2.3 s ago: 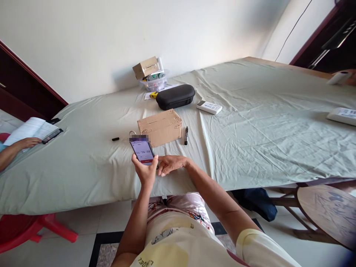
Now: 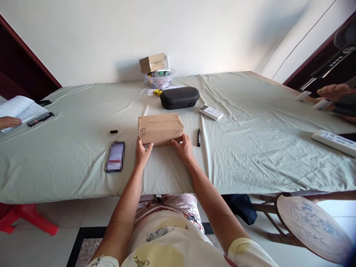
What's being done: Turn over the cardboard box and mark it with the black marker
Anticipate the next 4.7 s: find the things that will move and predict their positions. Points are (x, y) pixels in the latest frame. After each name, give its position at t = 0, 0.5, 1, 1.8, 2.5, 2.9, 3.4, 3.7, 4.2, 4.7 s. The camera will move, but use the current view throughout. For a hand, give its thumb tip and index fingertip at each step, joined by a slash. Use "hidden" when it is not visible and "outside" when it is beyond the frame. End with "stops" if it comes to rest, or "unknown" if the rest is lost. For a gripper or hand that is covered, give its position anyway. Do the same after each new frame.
brown cardboard box: (160, 129) (162, 129) (162, 129) (164, 128) (164, 128) (165, 128) (168, 129) (166, 129) (160, 130) (160, 129)
left hand: (151, 144)/(143, 136) (150, 144)/(143, 136) (150, 144)/(143, 135) (149, 145)/(144, 136) (150, 146)/(146, 140) (151, 144)/(146, 135) (153, 146)/(146, 136) (151, 146)/(145, 137) (146, 144)/(141, 138) (142, 142)/(137, 137)
right hand: (173, 141)/(177, 136) (172, 142)/(177, 140) (173, 142)/(178, 140) (177, 143)/(179, 142) (178, 144)/(180, 144) (180, 144)/(181, 141) (180, 143)/(181, 140) (180, 143)/(181, 139) (177, 143)/(178, 136) (180, 137)/(181, 134)

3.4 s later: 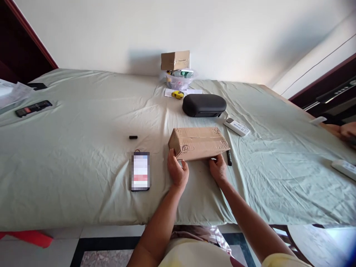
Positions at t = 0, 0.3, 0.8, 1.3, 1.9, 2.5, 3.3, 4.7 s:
brown cardboard box: (198, 143) (197, 144) (192, 145) (196, 147) (195, 153) (208, 153) (200, 150) (199, 149)
left hand: (180, 161)/(172, 149) (177, 161)/(171, 149) (175, 160)/(169, 151) (175, 160)/(165, 151) (174, 159)/(165, 152) (191, 170)/(189, 156) (185, 166)/(186, 156) (192, 163)/(177, 150)
right hand: (210, 161)/(210, 156) (210, 161)/(210, 156) (210, 162)/(209, 154) (223, 160)/(219, 154) (218, 163)/(216, 155) (199, 179)/(193, 167) (223, 163)/(218, 156) (217, 164)/(211, 157)

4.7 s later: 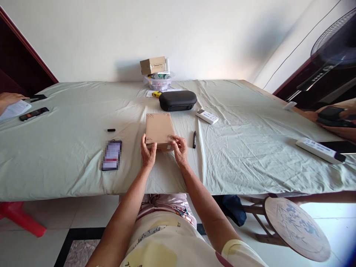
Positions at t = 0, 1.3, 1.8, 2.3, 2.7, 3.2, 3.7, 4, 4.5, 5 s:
left hand: (154, 143)/(144, 135) (154, 143)/(147, 135) (154, 143)/(147, 136) (156, 140)/(146, 132) (156, 140)/(152, 135) (155, 141)/(153, 136) (150, 139)/(146, 132) (148, 143)/(146, 135) (152, 144)/(150, 137) (141, 141)/(142, 135)
right hand: (173, 141)/(171, 138) (173, 141)/(171, 138) (173, 141)/(172, 138) (166, 140)/(171, 138) (162, 135)/(167, 132) (167, 138)/(171, 131) (173, 138)/(167, 136) (155, 150)/(151, 141) (163, 143)/(160, 135) (181, 134)/(180, 133)

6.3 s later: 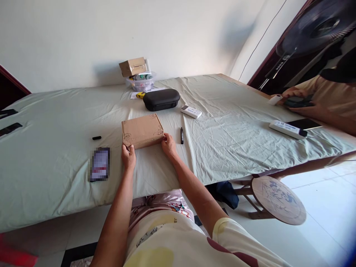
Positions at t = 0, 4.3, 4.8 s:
left hand: (130, 146)/(129, 144) (154, 213)/(152, 222) (119, 230)/(115, 229)

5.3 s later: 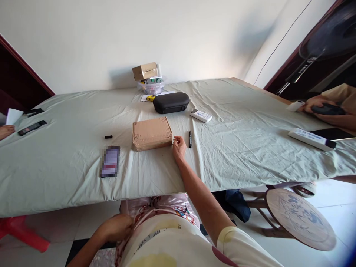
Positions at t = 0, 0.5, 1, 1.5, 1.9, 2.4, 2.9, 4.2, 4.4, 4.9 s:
left hand: (131, 232)/(129, 237) (128, 136)/(123, 134) (141, 143)/(139, 138) (147, 143)/(142, 140) (156, 139)/(150, 140) (138, 142)/(135, 140) (139, 147)/(138, 142) (145, 143)/(130, 139) (140, 142)/(128, 139) (146, 142)/(128, 138)
right hand: (175, 140)/(173, 138) (177, 136)/(175, 137) (177, 137)/(176, 137) (169, 137)/(175, 134) (159, 139)/(170, 136) (176, 134)/(175, 133) (172, 142)/(170, 138) (169, 138)/(170, 138) (167, 139)/(169, 141) (154, 149)/(160, 134)

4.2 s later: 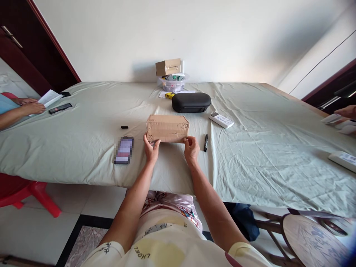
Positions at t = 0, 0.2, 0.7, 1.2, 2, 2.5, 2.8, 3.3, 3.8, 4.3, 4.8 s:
brown cardboard box: (167, 128) (165, 128) (162, 129) (162, 127) (165, 126) (166, 126) (166, 126) (167, 128) (171, 131) (176, 129) (168, 126)
right hand: (185, 138)/(185, 139) (183, 138)/(184, 141) (167, 146)/(176, 133) (165, 142)/(170, 130) (163, 147)/(162, 145) (164, 147)/(162, 144) (175, 141)/(175, 139) (186, 139)/(182, 132) (187, 140)/(184, 131) (193, 138)/(190, 128) (179, 140)/(180, 130)

